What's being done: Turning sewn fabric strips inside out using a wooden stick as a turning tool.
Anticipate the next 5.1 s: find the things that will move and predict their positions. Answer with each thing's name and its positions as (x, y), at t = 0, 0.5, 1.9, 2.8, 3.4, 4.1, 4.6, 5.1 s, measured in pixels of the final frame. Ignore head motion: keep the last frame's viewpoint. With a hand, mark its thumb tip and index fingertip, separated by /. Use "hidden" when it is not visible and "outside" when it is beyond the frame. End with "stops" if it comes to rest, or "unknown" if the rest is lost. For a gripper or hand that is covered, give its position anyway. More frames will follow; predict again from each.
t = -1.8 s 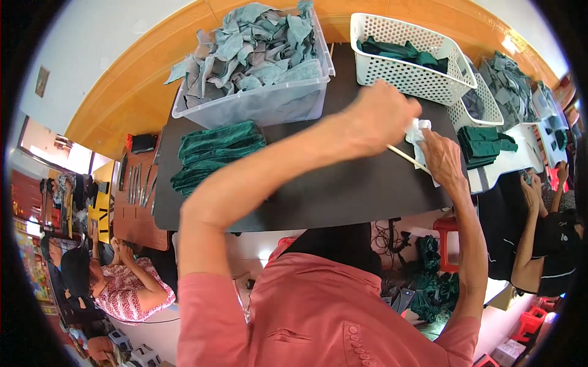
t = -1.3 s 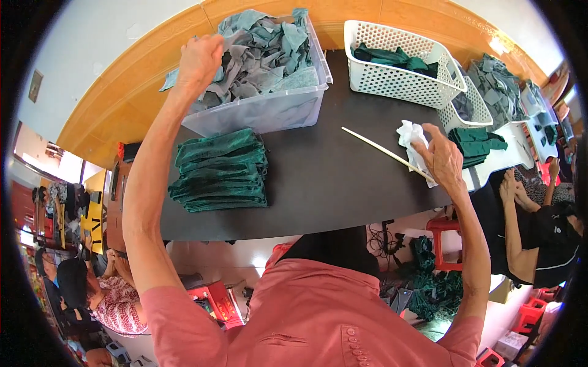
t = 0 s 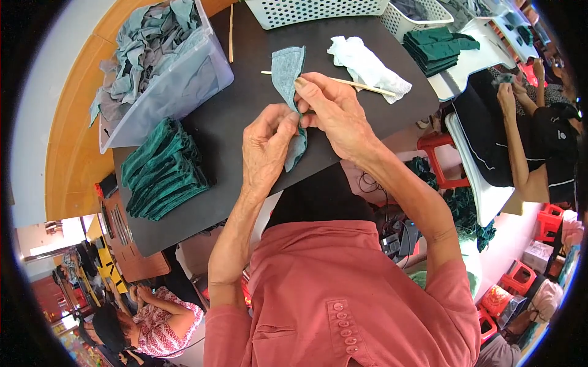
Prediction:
grey and green sewn fabric strip: (291, 99) (285, 108) (295, 131) (288, 128) (299, 138) (297, 138) (299, 141) (300, 146)
left hand: (291, 118)/(295, 119) (285, 112)/(292, 116) (286, 125)/(290, 122) (286, 144)/(295, 139) (298, 143)/(303, 151) (283, 119)/(292, 130) (285, 126)/(290, 152) (280, 130)/(288, 150)
right hand: (299, 83)/(289, 90) (296, 83)/(283, 87) (296, 116)/(298, 121) (286, 105)/(282, 101) (292, 118)/(293, 89) (285, 120)/(290, 89) (293, 127)/(298, 113) (288, 133)/(291, 116)

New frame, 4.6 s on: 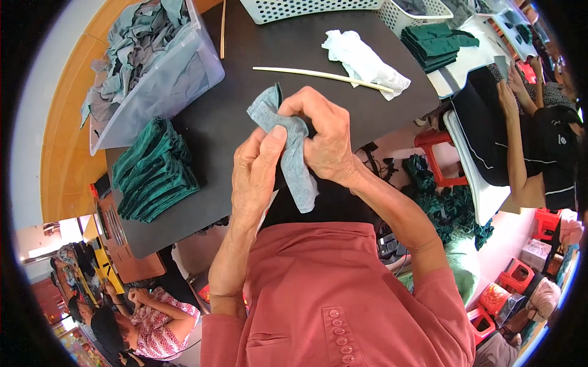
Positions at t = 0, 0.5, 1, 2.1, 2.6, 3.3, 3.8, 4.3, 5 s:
grey and green sewn fabric strip: (291, 139) (293, 145) (297, 146) (299, 143) (303, 138) (301, 137) (301, 140) (299, 130) (301, 113)
left hand: (276, 124)/(282, 151) (272, 128)/(280, 149) (253, 131)/(274, 143) (275, 130)/(286, 143) (287, 132)/(281, 155) (283, 120)/(291, 130) (281, 126)/(282, 140) (292, 142)/(287, 145) (285, 116)/(280, 119)
right hand: (286, 124)/(290, 110) (280, 131)/(283, 113) (280, 124)/(293, 113) (280, 136)/(288, 115) (288, 127)/(298, 107) (286, 121)/(295, 102) (284, 128)/(289, 107) (296, 114)/(300, 101) (292, 115)/(298, 99)

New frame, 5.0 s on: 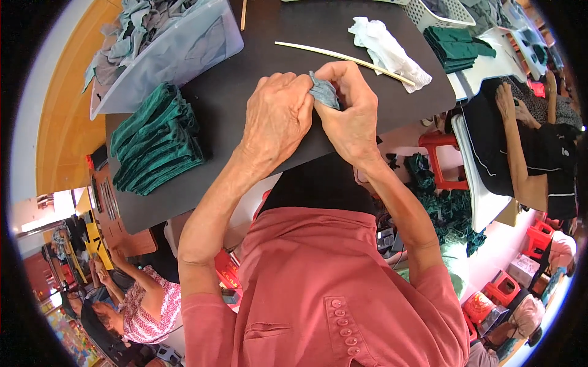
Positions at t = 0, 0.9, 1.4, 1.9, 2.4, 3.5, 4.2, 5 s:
grey and green sewn fabric strip: (322, 93) (293, 164) (309, 121) (300, 145) (317, 139) (286, 112) (295, 101) (307, 107)
left hand: (306, 94)/(300, 97) (319, 136)/(313, 130) (285, 126)/(293, 109) (283, 141)/(294, 122) (287, 152)/(303, 131) (266, 117)/(273, 94) (273, 110)/(278, 102) (293, 127)/(306, 115)
right hand: (314, 94)/(322, 79) (342, 175)/(306, 162) (355, 100)/(309, 99) (364, 115)/(293, 113) (355, 100)/(288, 96) (318, 116)/(300, 106) (375, 68)/(373, 57) (305, 114)/(308, 107)

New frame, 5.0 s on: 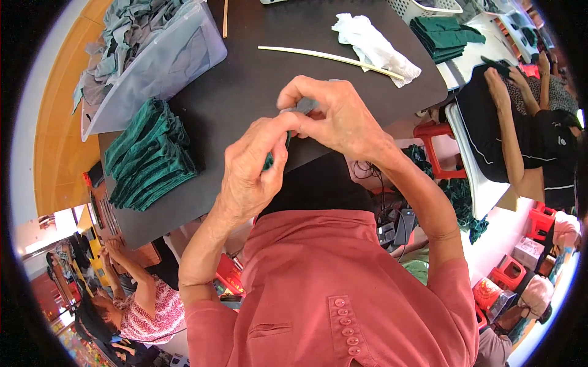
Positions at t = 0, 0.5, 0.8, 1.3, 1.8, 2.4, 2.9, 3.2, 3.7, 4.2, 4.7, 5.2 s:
grey and green sewn fabric strip: (294, 112) (287, 114) (289, 102) (295, 107) (289, 91) (302, 92) (304, 107) (303, 112) (306, 112) (307, 91) (317, 94) (311, 95)
left hand: (281, 134)/(294, 121) (280, 129)/(288, 120) (296, 129)/(300, 113) (259, 96)/(288, 91) (306, 103)/(309, 123) (295, 97)/(311, 95) (287, 88)/(304, 85) (284, 79)/(302, 81) (288, 90)/(308, 96) (302, 131)/(300, 103) (294, 97)/(307, 75) (301, 102)/(304, 87)
right hand: (293, 119)/(295, 112) (299, 108)/(291, 98) (302, 87)/(286, 72) (280, 98)/(300, 46) (293, 88)/(309, 40) (299, 86)/(307, 61) (294, 89)/(301, 56) (294, 88)/(298, 57) (291, 97)/(292, 79) (299, 89)/(311, 74) (305, 102)/(311, 86) (304, 94)/(316, 81)

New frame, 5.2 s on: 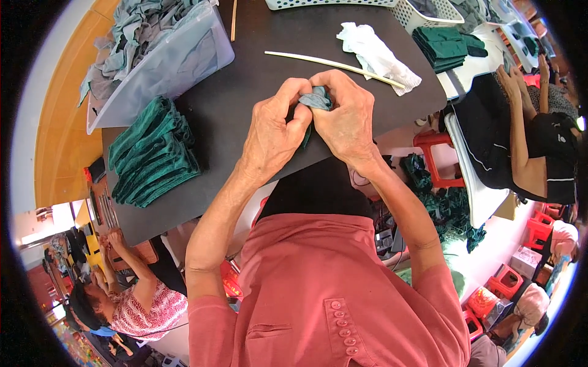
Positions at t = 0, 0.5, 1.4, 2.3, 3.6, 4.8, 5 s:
grey and green sewn fabric strip: (315, 100) (316, 103) (321, 106) (323, 110) (325, 121) (314, 116) (315, 115)
left hand: (304, 106)/(308, 92) (303, 109)/(306, 95) (307, 110)/(311, 97) (307, 113)/(312, 99) (317, 117)/(322, 108) (302, 115)/(308, 112) (300, 114)/(306, 112)
right hand: (308, 99)/(320, 87) (312, 108)/(319, 94) (314, 107)/(322, 95) (316, 109)/(325, 102) (330, 118)/(336, 96) (323, 117)/(315, 109) (324, 113)/(319, 102)

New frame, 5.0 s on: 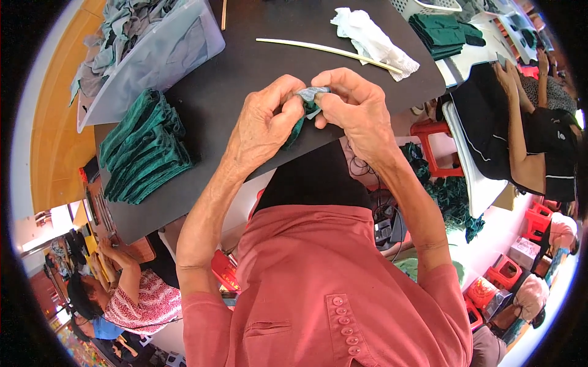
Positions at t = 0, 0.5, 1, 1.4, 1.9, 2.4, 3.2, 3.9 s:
grey and green sewn fabric strip: (310, 101) (307, 98) (304, 95) (302, 96) (296, 107) (288, 104) (281, 98) (277, 90)
left hand: (294, 101)/(300, 98) (287, 97)/(292, 83) (284, 101)/(293, 81) (287, 101)/(292, 83) (287, 106)/(291, 97) (274, 110)/(276, 102) (285, 103)/(283, 100) (272, 93)/(271, 91)
right hand: (319, 99)/(313, 88) (327, 88)/(320, 79) (323, 86)/(316, 76) (317, 85)/(309, 77) (313, 86)/(305, 81) (304, 98)/(295, 86) (292, 104)/(292, 92) (285, 91)/(281, 84)

